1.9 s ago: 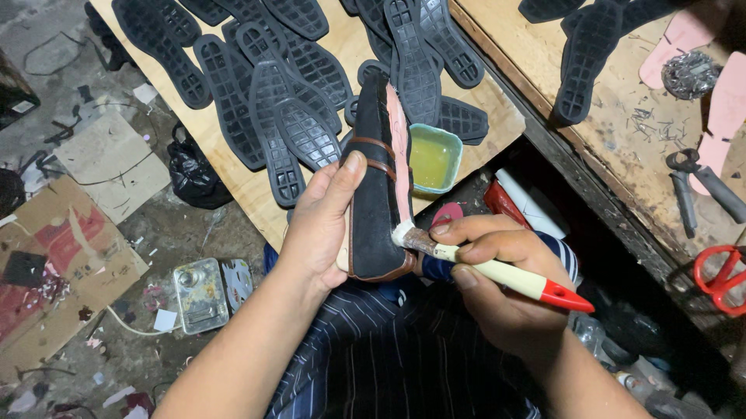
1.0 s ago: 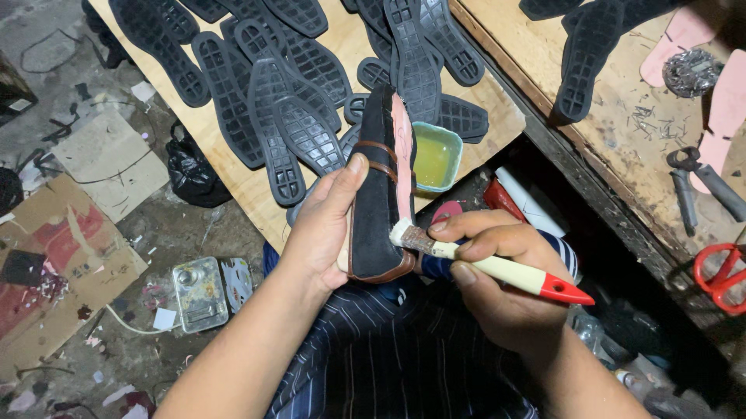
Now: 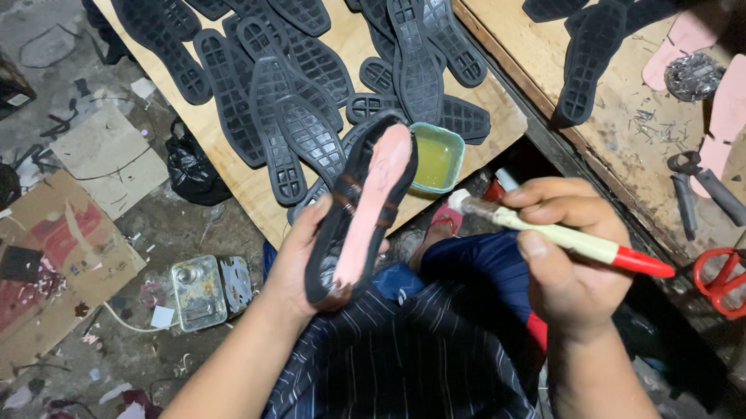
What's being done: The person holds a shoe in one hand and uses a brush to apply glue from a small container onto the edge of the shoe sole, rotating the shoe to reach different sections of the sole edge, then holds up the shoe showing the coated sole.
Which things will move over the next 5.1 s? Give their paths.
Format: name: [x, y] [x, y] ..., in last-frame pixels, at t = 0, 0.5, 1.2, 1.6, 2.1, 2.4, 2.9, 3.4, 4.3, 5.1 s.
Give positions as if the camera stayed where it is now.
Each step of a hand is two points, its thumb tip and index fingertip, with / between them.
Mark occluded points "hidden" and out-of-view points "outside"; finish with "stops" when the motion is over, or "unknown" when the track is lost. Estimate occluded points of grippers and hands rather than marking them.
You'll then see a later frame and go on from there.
black shoe with brown trim and pink underside: [361, 212] [309, 264] [267, 230] [268, 227] [376, 188] [392, 183] [405, 178] [409, 187] [414, 213] [398, 224]
cream brush with red handle tip: [557, 236] [469, 165] [468, 160] [502, 176] [512, 257] [496, 308] [537, 261] [528, 289] [530, 286] [526, 275]
left hand: [323, 198]/[366, 189] [268, 259]/[309, 258] [244, 268]/[222, 228] [257, 275]/[218, 219] [384, 263]/[346, 178] [399, 254]/[369, 171] [404, 250]/[392, 171] [403, 254]/[391, 160] [419, 278]/[409, 186] [419, 280]/[414, 194]
right hand: [524, 240]/[536, 222] [459, 171]/[464, 162] [462, 162]/[466, 153] [496, 176]/[493, 173] [484, 264]/[497, 236] [462, 293]/[480, 273] [500, 258]/[512, 239] [476, 278]/[500, 254] [480, 280]/[500, 256] [487, 271]/[501, 246]

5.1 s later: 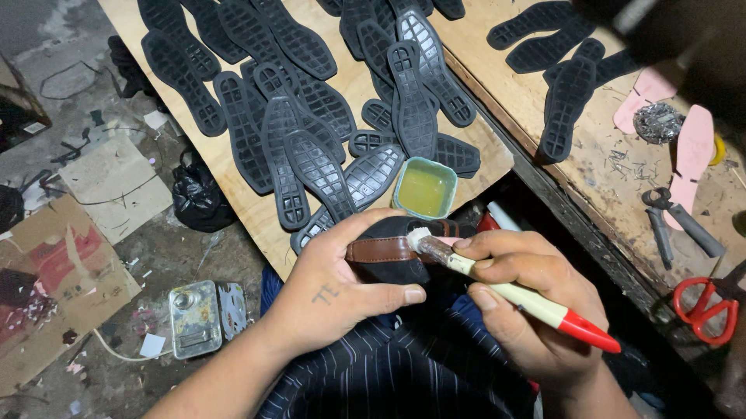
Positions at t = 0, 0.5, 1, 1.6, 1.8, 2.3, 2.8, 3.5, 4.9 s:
black shoe with brown trim and pink underside: [396, 247] [393, 247] [392, 248] [393, 252] [392, 252] [394, 253] [406, 254] [415, 224] [398, 262]
cream brush with red handle tip: [513, 293] [511, 297] [506, 289] [504, 295] [496, 295] [501, 294] [538, 287] [529, 318] [515, 312]
left hand: [416, 299]/[411, 220] [414, 292]/[415, 224] [415, 292]/[414, 224] [416, 288]/[419, 237] [413, 287]/[415, 236] [410, 284]/[415, 241] [412, 305]/[413, 227] [413, 294]/[400, 220] [416, 306]/[423, 246]
right hand: [478, 290]/[490, 266] [477, 293]/[487, 274] [474, 285]/[483, 265] [472, 289]/[480, 275] [467, 291]/[474, 277] [473, 292]/[478, 280] [494, 291]/[508, 278] [481, 302]/[505, 283] [476, 306]/[487, 295]

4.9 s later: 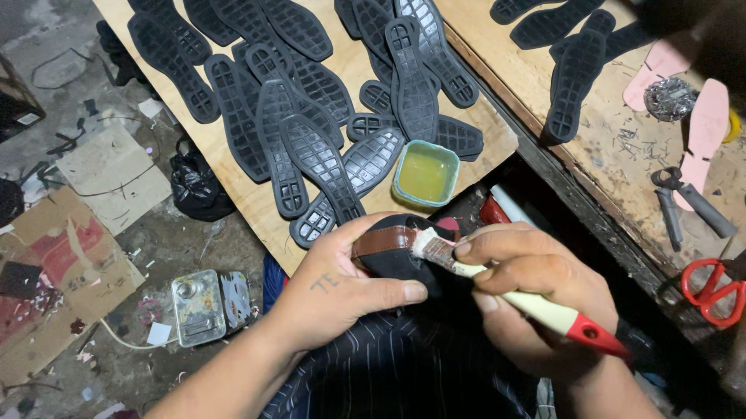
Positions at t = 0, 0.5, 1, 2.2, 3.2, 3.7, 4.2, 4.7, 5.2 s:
black shoe with brown trim and pink underside: [399, 249] [395, 248] [398, 251] [328, 242] [362, 234] [359, 239] [362, 242] stops
cream brush with red handle tip: [520, 299] [509, 289] [508, 282] [518, 222] [485, 252] [471, 258] [481, 249] [463, 258] [452, 261]
left hand: [418, 294]/[424, 233] [417, 288]/[422, 231] [410, 278]/[417, 238] [288, 198]/[348, 200] [355, 255]/[342, 170] [350, 251]/[344, 173] [350, 247]/[351, 179] [354, 245]/[351, 178] [352, 241]/[351, 179]
right hand: [479, 293]/[490, 282] [471, 282]/[481, 271] [473, 281]/[478, 269] [480, 223]/[487, 198] [443, 233]/[465, 209] [433, 236]/[452, 216] [448, 226]/[466, 210] [431, 233]/[446, 217] [427, 245]/[435, 223]

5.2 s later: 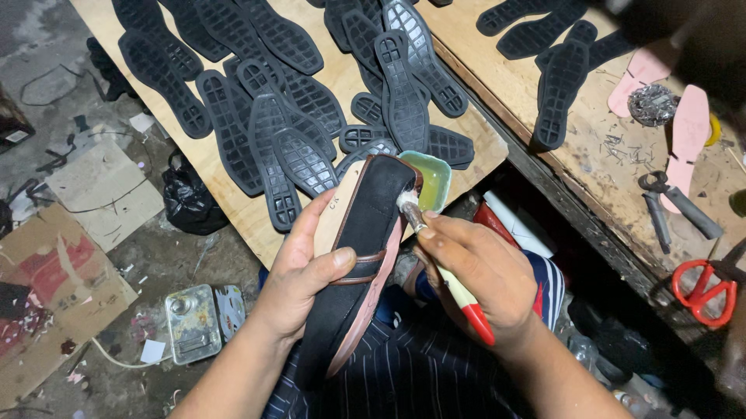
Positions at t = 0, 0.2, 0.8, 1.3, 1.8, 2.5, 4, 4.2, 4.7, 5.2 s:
black shoe with brown trim and pink underside: [356, 258] [355, 259] [354, 260] [356, 262] [355, 259] [355, 257] [370, 208] [365, 214] [358, 225] [354, 191]
cream brush with red handle tip: [446, 271] [443, 272] [431, 289] [453, 268] [445, 282] [456, 273] [431, 240] [414, 292] [415, 301] [476, 180]
left hand: [347, 254]/[345, 190] [347, 251]/[346, 191] [345, 247]/[343, 193] [347, 248]/[353, 194] [346, 242]/[351, 191] [349, 246]/[344, 190] [353, 165]/[378, 163] [350, 169]/[376, 166] [341, 183]/[365, 164] [321, 159]/[327, 141]
right hand: [421, 255]/[429, 233] [420, 260]/[426, 236] [413, 281]/[410, 254] [426, 253]/[433, 236] [413, 271]/[419, 251] [423, 276]/[422, 264] [403, 261]/[401, 245] [393, 283]/[394, 264] [396, 306]/[395, 287] [466, 191]/[475, 166]

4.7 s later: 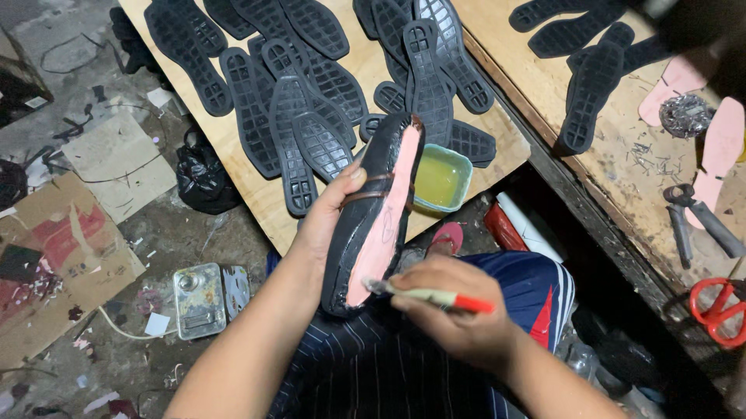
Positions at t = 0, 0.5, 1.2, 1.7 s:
black shoe with brown trim and pink underside: [373, 215] [372, 181] [370, 227] [401, 220]
cream brush with red handle tip: [429, 296] [493, 179] [465, 160] [465, 160]
left hand: [360, 171]/[385, 155] [341, 145]/[347, 128] [351, 176]/[421, 201] [392, 210]/[434, 228]
right hand: [407, 299]/[408, 281] [482, 191]/[493, 165] [473, 217]/[485, 155] [476, 291]/[510, 233]

